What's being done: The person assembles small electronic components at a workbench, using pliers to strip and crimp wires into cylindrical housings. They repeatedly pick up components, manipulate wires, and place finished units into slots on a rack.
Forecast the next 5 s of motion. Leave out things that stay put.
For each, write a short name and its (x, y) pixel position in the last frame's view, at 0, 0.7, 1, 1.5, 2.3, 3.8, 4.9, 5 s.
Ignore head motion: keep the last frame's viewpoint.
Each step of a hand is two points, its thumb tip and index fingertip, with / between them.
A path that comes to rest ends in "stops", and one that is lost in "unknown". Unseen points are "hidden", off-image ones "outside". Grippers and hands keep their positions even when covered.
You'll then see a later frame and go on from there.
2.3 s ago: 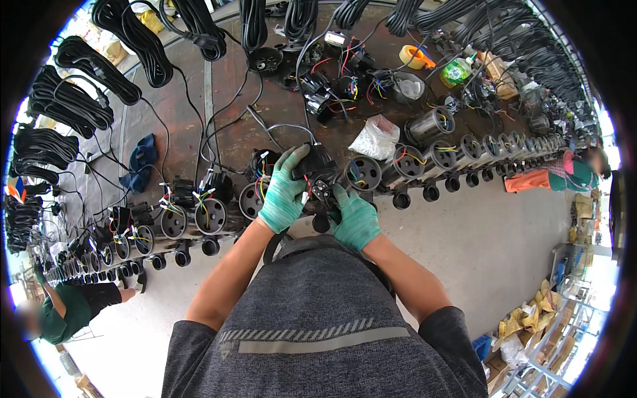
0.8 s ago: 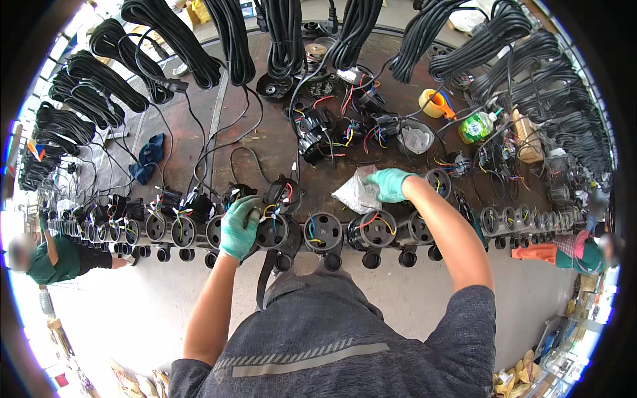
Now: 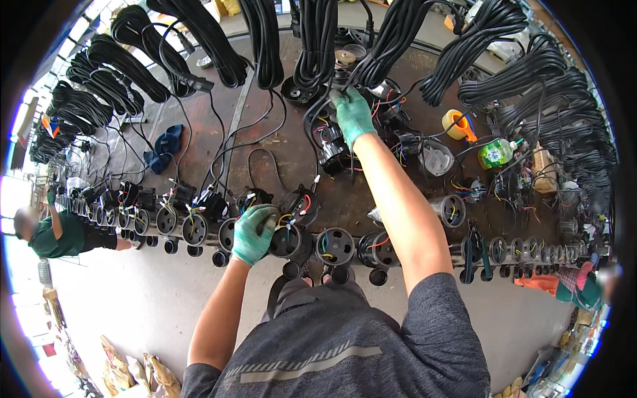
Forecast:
black round cap with colored wires and power cord: hidden (317, 111) (224, 31) (298, 246) (141, 361) (332, 226) (309, 261) (310, 263)
black wired cap with looped cord: (333, 151) (349, 186) (354, 199) (347, 195) (339, 191) (388, 154) stops
left hand: (272, 220)/(275, 211) (280, 95)/(312, 128) (160, 7)/(202, 5) (284, 255)/(311, 168) (122, 395)/(128, 395) (296, 193)/(346, 183) (231, 239)/(291, 197) (234, 240)/(292, 196)
right hand: (332, 92)/(332, 96) (366, 171)/(339, 127) (345, 169)/(351, 179) (259, 151)/(300, 156) (352, 181)/(358, 179) (362, 265)/(354, 277) (411, 305)/(367, 311) (413, 305)/(364, 314)

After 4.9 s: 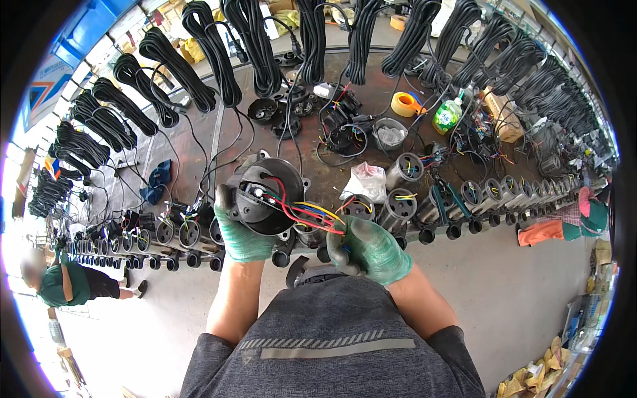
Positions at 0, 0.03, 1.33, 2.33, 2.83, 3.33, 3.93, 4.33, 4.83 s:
black round cap with colored wires and power cord: (269, 196) (270, 197) (260, 186) (304, 192) (304, 196) (307, 193) (305, 195) stops
left hand: (211, 188)/(255, 161) (212, 188)/(255, 160) (207, 183)/(248, 156) (304, 196)/(313, 177) (307, 198)/(308, 189) (309, 190)/(310, 181) (303, 199)/(306, 190) (304, 201)/(308, 191) (307, 207)/(312, 193)
right hand: (363, 216)/(335, 246) (363, 214)/(332, 248) (398, 254)/(401, 247) (321, 202)/(321, 196) (331, 185)/(334, 183) (338, 209)/(334, 198) (328, 206)/(326, 198) (328, 200)/(326, 192) (326, 204)/(324, 197)

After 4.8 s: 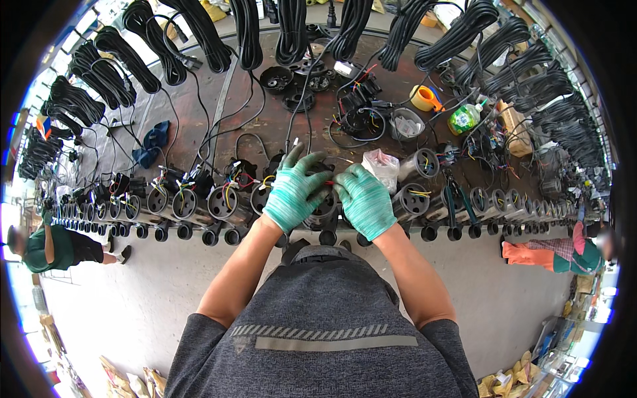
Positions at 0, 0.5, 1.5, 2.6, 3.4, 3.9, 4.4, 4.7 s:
small white crimp connector: hidden hidden hidden hidden hidden (352, 174) (338, 180) (336, 182)
right hand: (339, 189)/(338, 181) (338, 187)/(335, 193) (344, 195)/(348, 186) (333, 189)/(336, 188) (376, 164)/(376, 161) (356, 180)/(353, 174) (341, 186)/(340, 177) (335, 187)/(337, 181)

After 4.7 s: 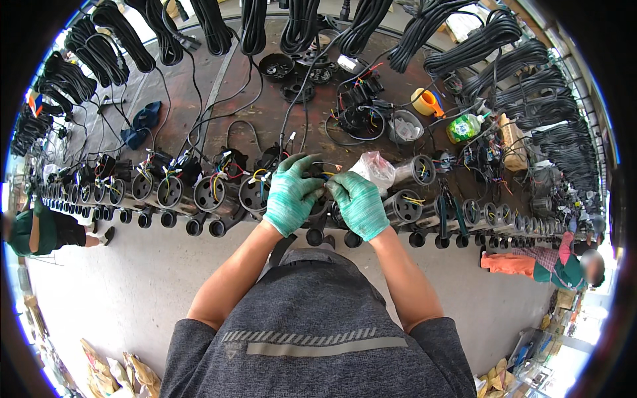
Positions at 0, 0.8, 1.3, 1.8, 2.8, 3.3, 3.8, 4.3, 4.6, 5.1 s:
green-handled crimping pliers: (447, 210) (446, 208) (345, 208) (337, 204) (423, 176) (417, 192) stops
left hand: (319, 194)/(322, 182) (315, 191)/(318, 179) (316, 191)/(319, 178) (314, 194)/(317, 181) (312, 183)/(310, 176) (305, 175)/(308, 155) (310, 180)/(314, 170) (308, 178)/(315, 170) (306, 181)/(313, 173) (312, 185)/(321, 173)
right hand: (330, 186)/(332, 181) (438, 224)/(459, 191) (350, 230)/(356, 190) (342, 223)/(348, 185) (413, 188)/(431, 169) (354, 187)/(358, 172) (331, 186)/(334, 182) (323, 190)/(326, 184) (330, 183)/(327, 172) (327, 182)/(330, 176)

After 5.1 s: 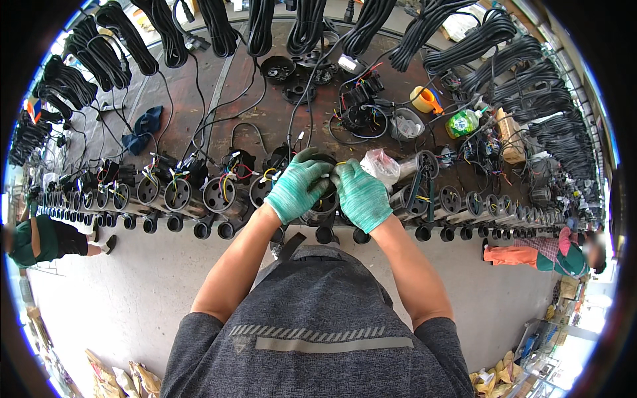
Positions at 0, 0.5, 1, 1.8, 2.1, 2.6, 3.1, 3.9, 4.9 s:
right hand: (336, 179)/(339, 173) (339, 176)/(336, 168) (342, 183)/(340, 176) (340, 184)/(340, 176) (342, 179)/(339, 178) (335, 178)/(337, 176) (383, 173)/(381, 171) (385, 162)/(383, 156) (331, 175)/(334, 172)

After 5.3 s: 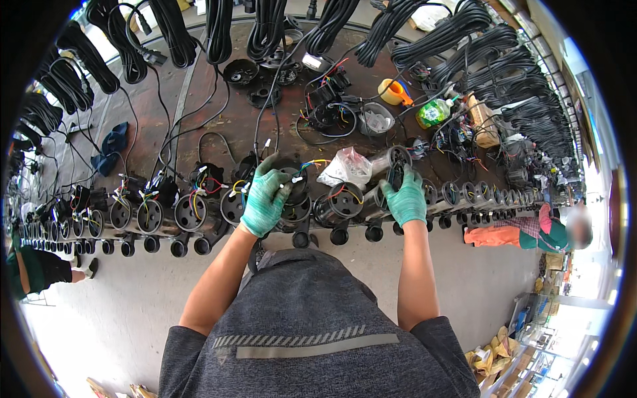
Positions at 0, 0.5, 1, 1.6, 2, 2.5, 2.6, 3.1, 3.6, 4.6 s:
green-handled crimping pliers: (396, 174) (381, 174) (313, 195) (310, 195) (327, 201) (407, 171) (408, 170) (418, 182) stops
black round cap with colored wires and power cord: (290, 183) (287, 181) (287, 178) (288, 178) (292, 180) (289, 179) (288, 179) (289, 180) (287, 173) (233, 108)
left hand: (289, 186)/(292, 180) (289, 186)/(292, 178) (287, 187)/(292, 178) (287, 190)/(291, 178) (295, 190)/(296, 182) (288, 190)/(289, 183) (289, 191)/(288, 182) (293, 195)/(291, 189) (285, 178)/(291, 166) (255, 137)/(257, 128)
right hand: (383, 183)/(407, 165) (375, 192)/(385, 157) (321, 214)/(317, 177) (317, 216)/(316, 189) (338, 218)/(330, 173) (404, 185)/(411, 156) (403, 173)/(411, 149) (324, 170)/(326, 175) (321, 178)/(327, 185) (259, 136)/(274, 131)

